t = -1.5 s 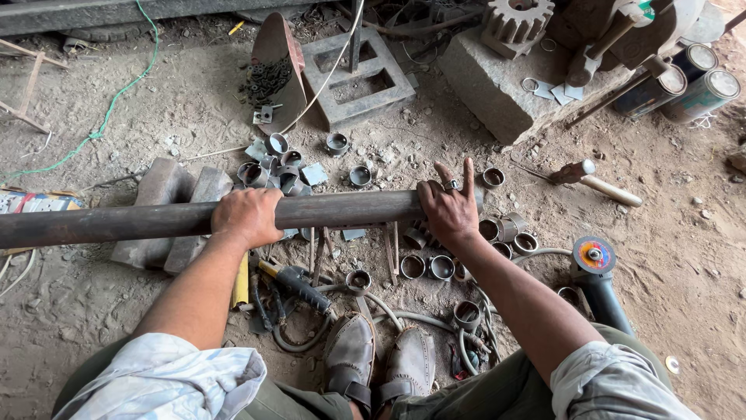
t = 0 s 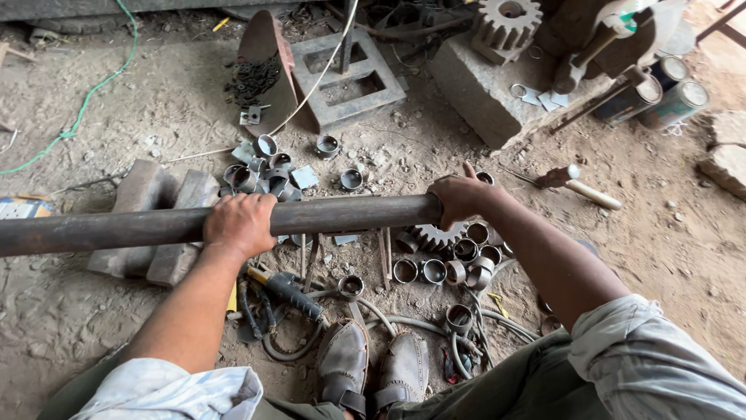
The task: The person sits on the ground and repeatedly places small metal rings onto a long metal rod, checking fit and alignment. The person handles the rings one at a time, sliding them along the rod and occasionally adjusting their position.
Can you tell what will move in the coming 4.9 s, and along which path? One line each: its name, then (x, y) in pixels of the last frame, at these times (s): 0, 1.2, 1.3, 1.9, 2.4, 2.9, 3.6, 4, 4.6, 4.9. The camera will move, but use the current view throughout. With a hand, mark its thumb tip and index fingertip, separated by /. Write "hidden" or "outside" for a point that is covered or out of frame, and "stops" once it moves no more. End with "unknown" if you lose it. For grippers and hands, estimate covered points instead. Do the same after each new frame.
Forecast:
long metal pipe: (227, 222) (234, 223) (236, 223) (237, 223) (213, 226) (140, 235) (221, 225) (268, 223) (312, 229) (340, 228)
left hand: (267, 230)/(267, 208) (268, 233)/(266, 214) (267, 232)/(265, 214) (267, 237)/(265, 215) (261, 232)/(263, 213) (262, 243)/(264, 215) (270, 233)/(270, 208) (285, 239)/(279, 208) (371, 250)/(370, 179) (494, 245)/(493, 183)
right hand: (447, 229)/(431, 210) (449, 231)/(438, 208) (450, 227)/(442, 207) (444, 211)/(446, 191) (450, 232)/(437, 206) unknown

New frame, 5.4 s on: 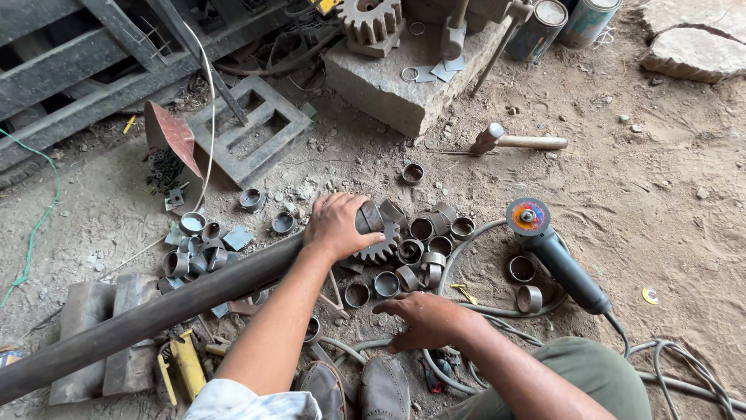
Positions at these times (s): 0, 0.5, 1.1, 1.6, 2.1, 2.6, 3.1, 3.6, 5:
long metal pipe: (198, 296) (208, 287) (205, 288) (204, 288) (209, 287) (209, 288) (209, 287) (209, 287) (217, 282)
right hand: (394, 354)/(377, 309) (399, 339)/(385, 298) (408, 331)/(395, 292) (406, 330)/(394, 292) (408, 329)/(397, 290) stops

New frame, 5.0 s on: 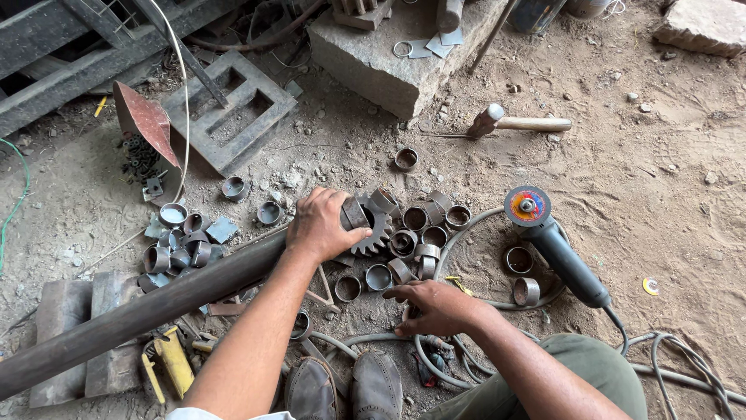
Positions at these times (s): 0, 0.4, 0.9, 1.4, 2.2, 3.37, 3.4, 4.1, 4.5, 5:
long metal pipe: (186, 293) (188, 291) (192, 290) (192, 289) (201, 286) (142, 367) (140, 369) (98, 360) (80, 356) (67, 358)
left hand: (370, 237)/(347, 201) (372, 236)/(348, 203) (373, 233)/(348, 201) (372, 233)/(349, 202) (372, 235)/(350, 200) (303, 289)/(303, 227) (299, 296)/(298, 234) (199, 311)/(196, 263) (178, 305)/(177, 263) (151, 312)/(148, 269)
right hand: (397, 336)/(386, 292) (397, 335)/(386, 292) (396, 336)/(386, 293) (395, 337)/(386, 293) (406, 340)/(388, 292) (442, 310)/(441, 296) (443, 312)/(442, 296) (394, 321)/(396, 298) (343, 363)/(345, 346) (299, 383)/(310, 374)

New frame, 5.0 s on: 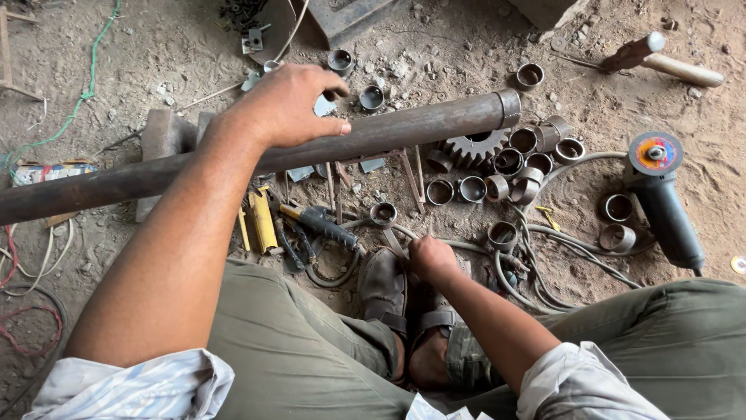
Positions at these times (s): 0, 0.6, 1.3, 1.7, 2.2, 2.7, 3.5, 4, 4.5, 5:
long metal pipe: (262, 157) (230, 180) (205, 257) (250, 180) (288, 147) (336, 141) stops
flat metal file: (394, 243) (398, 243) (508, 172) (565, 144) (475, 194) (472, 196) (487, 201) (484, 177) (464, 181) (464, 180)
left hand: (349, 134)/(344, 91) (300, 162)/(294, 118) (232, 235)/(205, 167) (323, 194)/(313, 124) (331, 135)/(303, 126) (326, 136)/(299, 132) (332, 136)/(304, 137) (328, 174)/(312, 137) (328, 158)/(318, 119) (325, 159)/(317, 124)
right hand: (409, 258)/(417, 253) (397, 274)/(399, 259) (533, 233)/(523, 205) (604, 169)/(582, 163) (501, 179)/(498, 164) (509, 163)/(500, 153) (535, 165)/(530, 155) (537, 157)/(544, 127) (515, 167)/(512, 149) (517, 163)/(507, 153)

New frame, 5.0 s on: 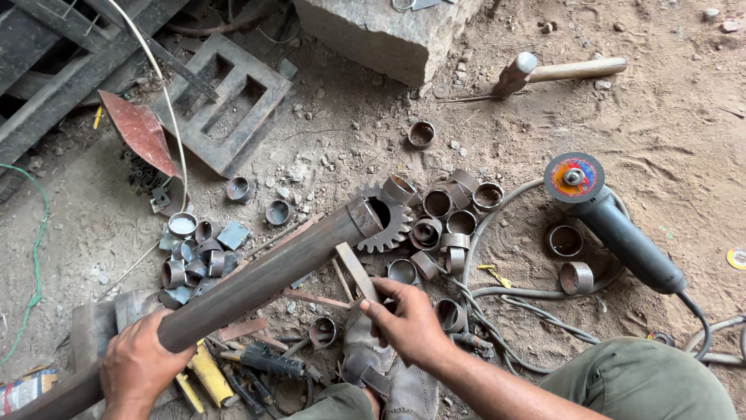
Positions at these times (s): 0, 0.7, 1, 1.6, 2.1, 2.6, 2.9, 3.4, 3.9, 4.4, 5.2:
long metal pipe: (207, 313) (229, 300) stops
flat metal file: (366, 289) (374, 297) (389, 298) (390, 288) (394, 282) (387, 287) (395, 276) (398, 277) (398, 267) (389, 284) (408, 243)
left hand: (193, 344)/(171, 314) (196, 339)/(169, 310) (197, 346)/(170, 309) (196, 346)/(169, 308) (197, 346)/(169, 311) (198, 343)/(170, 311) (196, 343)/(169, 310) (197, 345)/(170, 312) (197, 344)/(171, 308) (180, 353)/(189, 324) (185, 351)/(188, 316)
right hand: (362, 305)/(360, 285) (368, 300)/(359, 292) (381, 292)/(371, 290) (382, 286)/(372, 282) (391, 281)/(389, 266) (387, 273)/(376, 259) (390, 265)/(383, 251) (390, 265)/(380, 245) (389, 265)/(385, 241) (386, 270)/(375, 248) (409, 248)/(404, 227)

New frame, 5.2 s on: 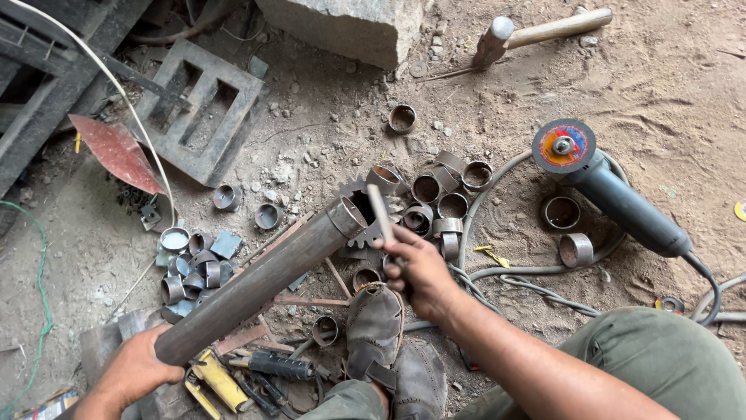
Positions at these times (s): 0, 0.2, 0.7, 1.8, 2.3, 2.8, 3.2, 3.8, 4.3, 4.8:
flat metal file: (389, 239) (380, 280) (365, 291) (380, 253) (385, 250) (379, 265) (390, 251) (400, 268) (398, 266) (394, 272)
left hand: (181, 371)/(182, 334) (182, 372)/(181, 334) (183, 370)/(181, 334) (181, 373)/(179, 331) (182, 372)/(175, 329) (193, 354)/(164, 332) (193, 374)/(171, 335) (188, 368)/(172, 331) stops
right hand: (390, 245)/(385, 222) (374, 269)/(369, 246) (367, 280)/(360, 254) (377, 256)/(371, 233) (380, 253)/(375, 234) (369, 267)/(369, 247) (386, 252)/(376, 242) (392, 281)/(389, 250) stops

